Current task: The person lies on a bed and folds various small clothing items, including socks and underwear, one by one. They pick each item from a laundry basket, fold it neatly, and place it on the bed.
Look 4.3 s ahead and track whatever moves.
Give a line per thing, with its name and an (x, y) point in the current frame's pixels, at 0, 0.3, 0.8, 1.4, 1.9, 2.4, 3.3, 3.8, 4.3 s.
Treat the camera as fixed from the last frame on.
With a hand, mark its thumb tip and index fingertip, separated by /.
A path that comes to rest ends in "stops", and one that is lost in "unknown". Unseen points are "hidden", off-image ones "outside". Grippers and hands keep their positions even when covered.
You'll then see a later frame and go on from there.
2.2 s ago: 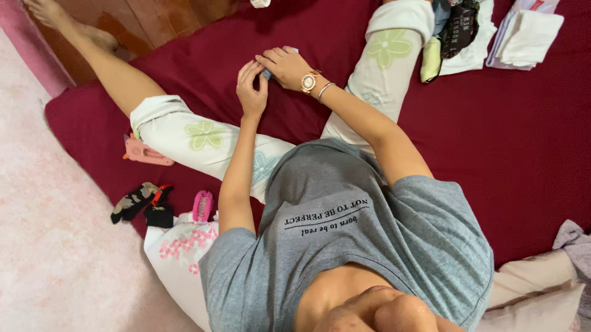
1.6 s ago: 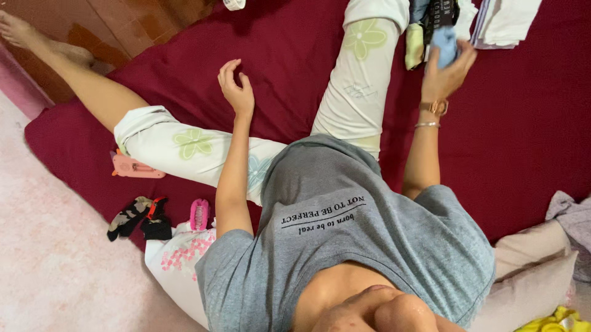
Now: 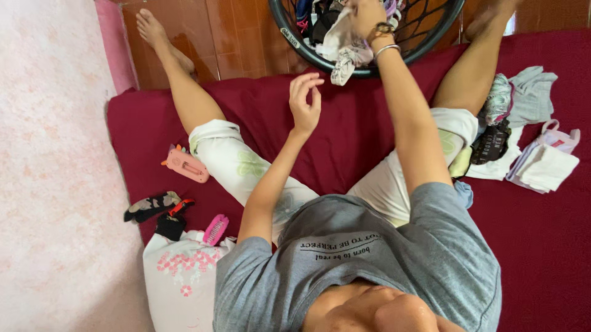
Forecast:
cream floral underwear: (345, 46) (334, 51) (344, 106) (351, 127) (330, 135) (383, 166) (364, 143) (269, 145) (295, 157)
left hand: (316, 87)/(320, 81) (330, 75)/(331, 66) (329, 120)/(345, 107) (280, 137)/(282, 121) (276, 142)/(268, 135) (288, 152)/(293, 140) (288, 128)/(299, 120) (269, 142)/(269, 139) (272, 151)/(285, 136)
right hand: (351, 10)/(355, 7) (355, 36)/(361, 35) (418, 56)/(424, 64) (439, 87)/(419, 86) (411, 103)/(406, 109) (429, 143)/(425, 146) (453, 135)/(434, 133) (381, 160)/(360, 152) (321, 185)/(309, 176)

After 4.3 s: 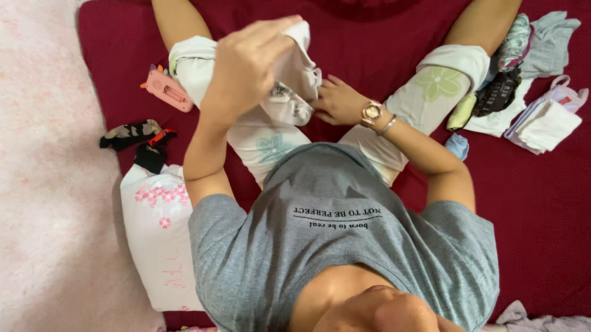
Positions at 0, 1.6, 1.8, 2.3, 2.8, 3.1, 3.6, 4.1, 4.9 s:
cream floral underwear: (294, 78) (328, 58) (326, 56) (330, 54) (342, 56) (340, 54) (331, 56) (324, 57) (327, 68)
left hand: (271, 58)/(289, 38) (270, 35)/(269, 34) (269, 28)/(266, 28) (281, 25)/(282, 20) (350, 20)/(347, 11) (345, 13)/(337, 10) (338, 17)/(329, 23) (335, 23)/(334, 10) (305, 40)/(299, 26)

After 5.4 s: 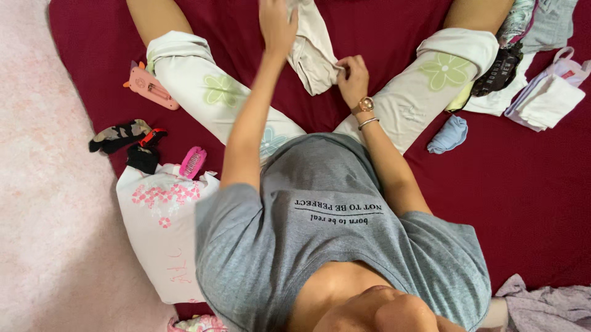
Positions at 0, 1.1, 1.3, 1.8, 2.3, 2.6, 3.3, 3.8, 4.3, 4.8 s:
cream floral underwear: (311, 48) (300, 41) (300, 42) (296, 42) (300, 41) (299, 43) (301, 40) (307, 43) stops
left hand: (295, 10)/outside (324, 88)/(319, 74) (319, 99)/(320, 74) (313, 79)/(312, 64) (314, 72)/(311, 61) (311, 82)/(307, 67) (304, 71)/(301, 66) (293, 44)/(286, 34) (294, 32)/(291, 16) (297, 34)/(296, 20)
right hand: (343, 70)/(340, 64) (323, 88)/(324, 78) (325, 87)/(327, 72) (317, 92)/(313, 75) (310, 84)/(309, 68) (311, 86)/(310, 72) (311, 81)/(305, 67) (312, 74)/(301, 62) (311, 73)/(305, 69) (312, 68)/(305, 59)

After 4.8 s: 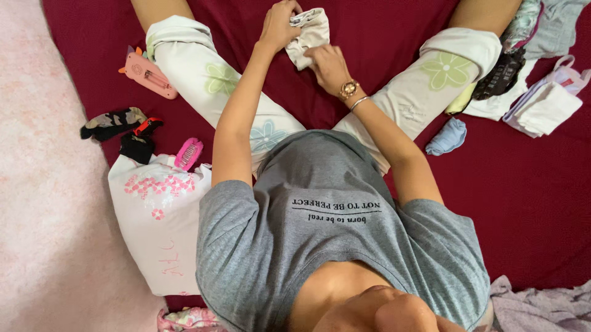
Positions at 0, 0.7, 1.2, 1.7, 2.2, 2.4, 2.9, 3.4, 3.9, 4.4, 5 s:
cream floral underwear: (308, 37) (308, 48) (300, 55) (299, 55) (305, 57) (305, 57) (306, 54) (302, 42) stops
left hand: (298, 29)/(298, 14) (302, 43)/(305, 39) (281, 77)/(286, 60) (267, 152)/(285, 131) (291, 59)/(295, 46) (294, 49)/(293, 44) (294, 40)/(294, 38) (295, 44)/(303, 30) (290, 38)/(300, 29) (293, 40)/(297, 34) (298, 37)/(292, 34)
right hand: (313, 64)/(306, 55) (314, 48)/(310, 36) (313, 68)/(305, 53) (316, 66)/(305, 52) (314, 68)/(303, 54) (315, 68)/(303, 54) (311, 65)/(305, 45) (305, 44)/(306, 31) (305, 36)/(305, 29) stops

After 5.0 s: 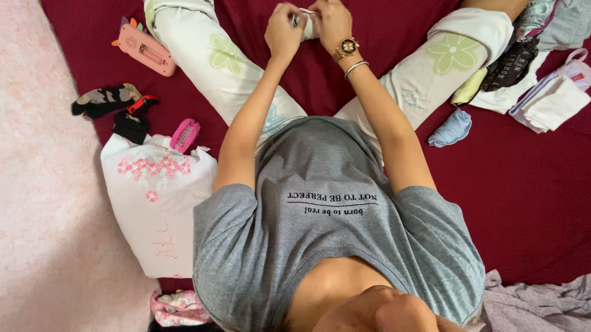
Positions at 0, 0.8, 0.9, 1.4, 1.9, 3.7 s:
cream floral underwear: (307, 24) (303, 26) (302, 25) (346, 8) (494, 107) hidden
left hand: (304, 18)/(297, 14) (299, 27)/(305, 19) (298, 30)/(303, 18) (318, 24)/outside (388, 49)/(405, 34) outside
right hand: (313, 14)/(313, 9) (314, 30)/(311, 21) (317, 40)/(306, 18) (345, 26)/outside (472, 107)/(498, 111) outside

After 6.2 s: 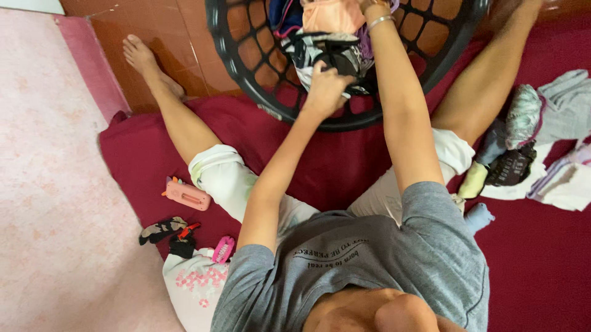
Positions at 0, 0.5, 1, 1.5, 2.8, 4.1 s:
green striped gray briefs: hidden hidden (308, 29) (312, 43) (292, 162) (309, 145)
left hand: (343, 97)/(352, 81) (346, 98)/(356, 82) (327, 83)/(320, 62) (312, 84)/(301, 64) (261, 151)/(262, 141) (277, 141)/(274, 137)

